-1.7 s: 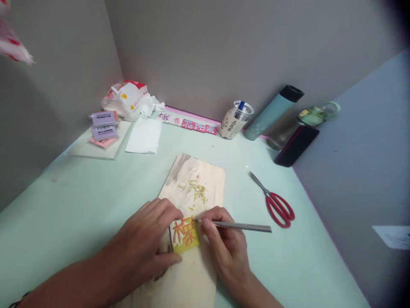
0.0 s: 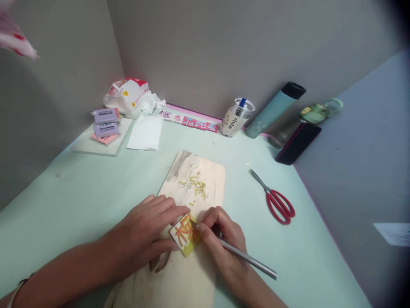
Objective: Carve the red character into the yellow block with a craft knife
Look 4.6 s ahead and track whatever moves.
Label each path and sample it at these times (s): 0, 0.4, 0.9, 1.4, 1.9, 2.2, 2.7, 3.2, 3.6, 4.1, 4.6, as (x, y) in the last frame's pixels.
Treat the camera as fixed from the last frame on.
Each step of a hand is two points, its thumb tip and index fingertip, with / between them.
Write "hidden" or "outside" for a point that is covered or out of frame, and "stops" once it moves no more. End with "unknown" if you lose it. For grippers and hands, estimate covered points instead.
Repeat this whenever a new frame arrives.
silver craft knife: (233, 249) (230, 253) (228, 258) (228, 257) (227, 251) (232, 247) (228, 251) (231, 248) (228, 249) (229, 248) (232, 249)
left hand: (177, 243)/(189, 216) (181, 243)/(185, 219) (181, 241)/(186, 218) (181, 240)/(186, 218) (180, 239)/(185, 218) (178, 239)/(186, 216) (178, 241)/(186, 216) (177, 240)/(186, 216) (176, 240)/(185, 217) (177, 218)/(187, 221) (176, 220)/(179, 211)
right hand: (201, 224)/(209, 238) (198, 225)/(205, 239) (196, 228)/(203, 242) (195, 232)/(203, 243) (196, 230)/(205, 241) (200, 222)/(206, 235) (197, 230)/(205, 241) (199, 226)/(207, 238) (199, 225)/(206, 236) (197, 229)/(206, 238) (199, 226)/(209, 236)

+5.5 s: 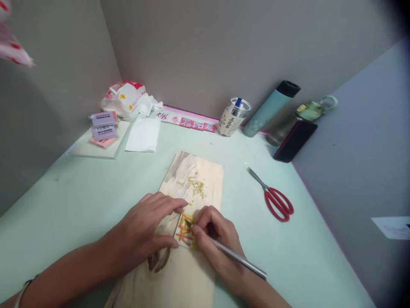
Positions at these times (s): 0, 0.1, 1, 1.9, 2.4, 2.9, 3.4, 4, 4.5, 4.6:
silver craft knife: (225, 250) (224, 249) (224, 247) (225, 246) (245, 239) (214, 247) stops
left hand: (178, 239)/(186, 207) (178, 239)/(186, 206) (181, 240)/(186, 207) (185, 243)/(182, 224) (181, 238)/(176, 229) (178, 243)/(187, 222) (173, 226)/(184, 225) (181, 215)/(179, 225) (170, 213)/(171, 214) (173, 222)/(177, 210)
right hand: (195, 227)/(204, 237) (194, 227)/(203, 237) (194, 228)/(202, 238) (195, 227)/(205, 236) (208, 216)/(207, 218) (185, 251)/(190, 227) (186, 243)/(192, 228) (187, 242)/(191, 229) (188, 242)/(191, 226) (187, 241)/(191, 223)

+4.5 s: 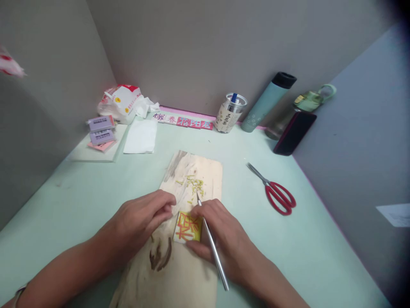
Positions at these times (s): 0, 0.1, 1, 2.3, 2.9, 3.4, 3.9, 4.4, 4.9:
silver craft knife: (211, 241) (212, 240) (226, 245) (223, 247) (223, 242) stops
left hand: (169, 212)/(170, 213) (173, 221)/(177, 209) (175, 239)/(181, 215) (177, 237)/(182, 216) stops
right hand: (188, 240)/(190, 223) (187, 238)/(190, 221) (198, 226)/(209, 237) stops

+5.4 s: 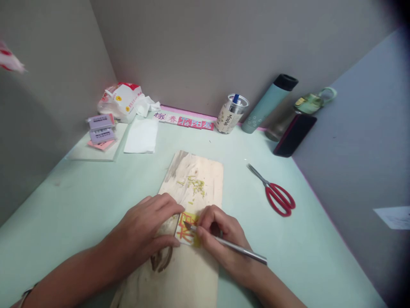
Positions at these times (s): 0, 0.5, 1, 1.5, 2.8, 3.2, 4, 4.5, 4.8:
left hand: (183, 238)/(184, 217) (182, 237)/(184, 217) (183, 238)/(184, 217) (181, 237)/(184, 216) (179, 237)/(183, 216) (178, 237)/(183, 216) (179, 239)/(184, 217) (175, 238)/(183, 217) (175, 234)/(184, 212)

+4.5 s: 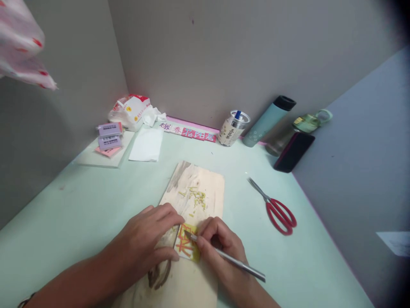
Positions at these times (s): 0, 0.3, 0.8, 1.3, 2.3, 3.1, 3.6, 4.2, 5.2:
silver craft knife: (224, 255) (222, 261) (222, 263) (209, 277) (218, 274) (225, 255) (222, 260) (223, 255) (223, 255)
left hand: (174, 250)/(183, 229) (174, 247)/(185, 223) (172, 242)/(184, 223) (174, 243)/(184, 223) (172, 245)/(184, 224) (172, 246)/(183, 222) (173, 246)/(184, 223) (173, 243)/(184, 222) (174, 242)/(184, 223)
right hand: (200, 235)/(207, 247) (197, 240)/(203, 251) (198, 241)/(202, 254) (196, 250)/(191, 260) (196, 243)/(198, 257) (199, 239)/(208, 251) (195, 240)/(204, 252) (198, 236)/(205, 249) (197, 238)/(206, 249)

